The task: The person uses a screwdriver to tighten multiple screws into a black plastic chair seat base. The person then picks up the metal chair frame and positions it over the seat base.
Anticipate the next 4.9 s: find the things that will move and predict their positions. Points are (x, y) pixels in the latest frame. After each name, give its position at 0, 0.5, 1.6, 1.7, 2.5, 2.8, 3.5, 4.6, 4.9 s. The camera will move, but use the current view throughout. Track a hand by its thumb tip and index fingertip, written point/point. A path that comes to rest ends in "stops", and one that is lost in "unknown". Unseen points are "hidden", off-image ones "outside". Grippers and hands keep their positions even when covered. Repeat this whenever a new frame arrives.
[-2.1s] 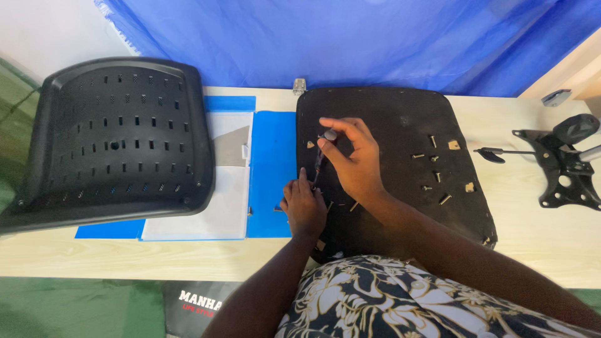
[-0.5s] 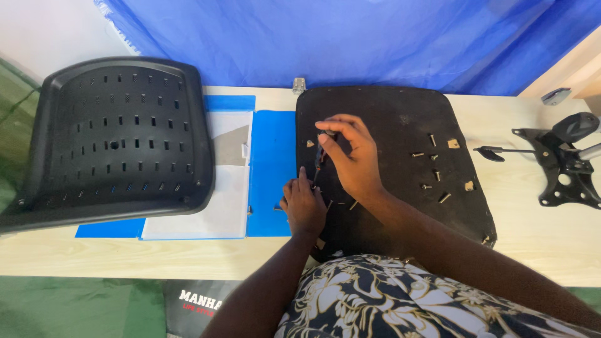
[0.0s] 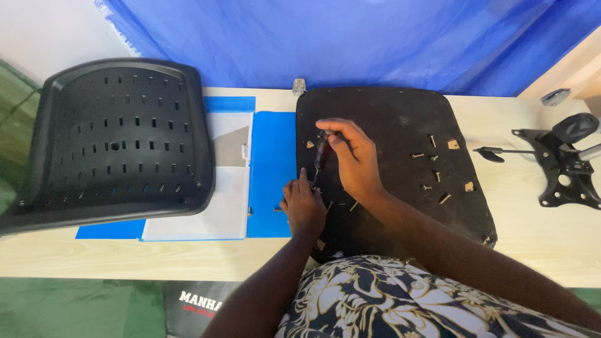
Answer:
right hand: (331, 137)/(320, 125) (333, 136)/(320, 125) (327, 140)/(325, 122) (332, 137)/(324, 123) (320, 143)/(321, 133) (332, 138)/(326, 124) (331, 139)/(320, 126) (336, 138)/(322, 126) (321, 144)/(320, 132)

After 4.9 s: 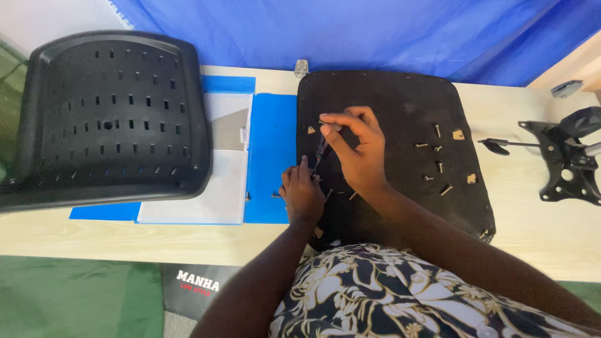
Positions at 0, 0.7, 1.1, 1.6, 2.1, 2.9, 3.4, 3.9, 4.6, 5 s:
right hand: (325, 130)/(324, 117) (331, 136)/(343, 105) (325, 142)/(326, 125) (324, 140)/(323, 126) (325, 137)/(323, 122) (329, 134)/(328, 114) (327, 133)/(327, 112) (319, 135)/(318, 120) (334, 125)/(331, 106) (329, 129)/(327, 114)

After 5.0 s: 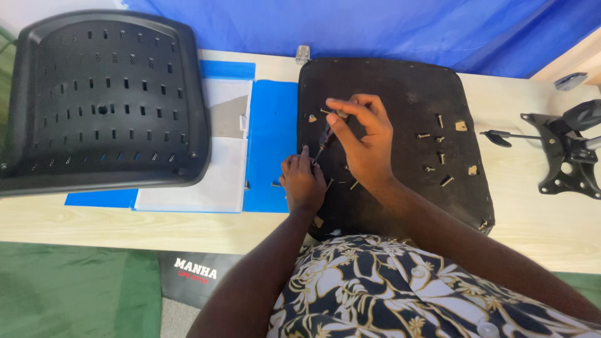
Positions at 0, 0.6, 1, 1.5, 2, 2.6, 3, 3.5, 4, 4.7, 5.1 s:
dark-handled screwdriver: (327, 134) (323, 133) (324, 138) (330, 135) (331, 136) (333, 135) (331, 142) (331, 143) (336, 144) (336, 138) (340, 139)
brass-coloured screw: hidden (312, 161) (311, 159) (314, 158) (315, 157) (319, 162) (321, 166) stops
left hand: (317, 169)/(305, 149) (313, 171)/(304, 146) (296, 165)/(302, 147) (304, 169)/(307, 147) (317, 173)/(312, 151) (321, 177)/(318, 155) (326, 179)/(318, 159) (327, 176)/(321, 161) (327, 175)/(322, 165) (328, 171)/(322, 163) (328, 170)/(321, 162)
right hand: (333, 119)/(331, 104) (335, 120)/(334, 100) (330, 127)/(327, 113) (335, 120)/(334, 107) (338, 119)/(338, 104) (342, 123)/(340, 105) (338, 129)/(338, 117) (338, 134)/(339, 120) (341, 135)/(341, 118) (340, 135)/(337, 112) (336, 134)/(336, 118)

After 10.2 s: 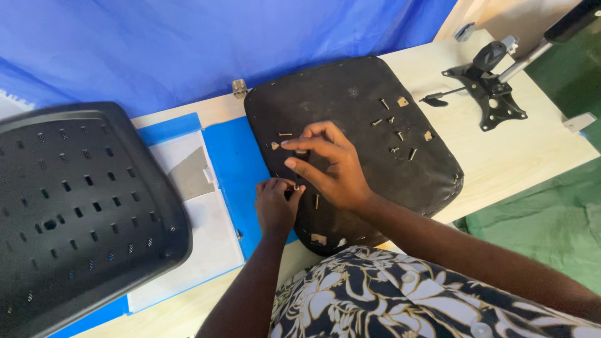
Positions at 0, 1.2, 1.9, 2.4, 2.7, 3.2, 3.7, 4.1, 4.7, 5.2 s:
dark-handled screwdriver: (299, 164) (361, 138) (353, 158) (298, 133) (286, 130) (278, 131) stops
brass-coloured screw: (296, 187) (292, 170) (307, 151) stops
left hand: (303, 189)/(293, 188) (302, 173)/(292, 175) (273, 168)/(268, 156) (270, 161)/(265, 151) (269, 153)/(265, 150) (270, 154)/(266, 152) (272, 154)/(268, 153) (270, 154)/(267, 154) (271, 153)/(266, 151) (281, 155)/(264, 148)
right hand: (294, 163)/(288, 145) (385, 111)/(385, 97) (378, 128)/(365, 141) (305, 117)/(308, 111) (289, 115)/(292, 108) (279, 117)/(284, 109) (272, 120)/(274, 111) (283, 131)/(297, 132) (288, 132)/(278, 126) (282, 139)/(280, 122)

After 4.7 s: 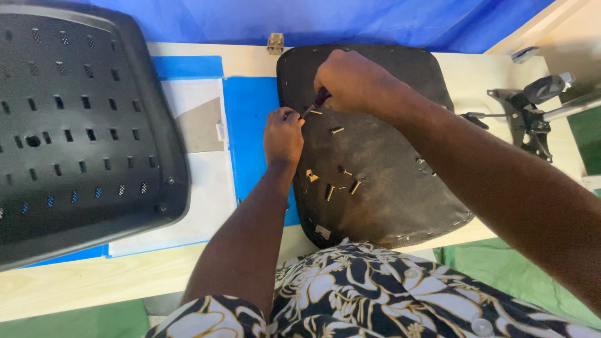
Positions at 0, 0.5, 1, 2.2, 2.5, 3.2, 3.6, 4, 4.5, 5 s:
dark-handled screwdriver: (321, 97) (324, 98) (322, 101) (329, 91) (333, 92) (339, 93) (337, 90) (335, 94) (334, 93) (328, 86)
left hand: (303, 121)/(299, 118) (312, 127)/(298, 115) (313, 128)/(298, 115) (314, 128)/(298, 115) (315, 126)/(300, 113) (314, 123)/(301, 113) (305, 119)/(300, 114) (307, 120)/(301, 114) stops
right hand: (333, 104)/(324, 95) (327, 109)/(331, 91) (325, 91)/(335, 68) (346, 77)/(346, 57) (345, 76)/(349, 63) (347, 81)/(352, 64) (351, 80)/(349, 62) (339, 82)/(345, 66) (331, 83)/(336, 65) (340, 81)/(335, 63)

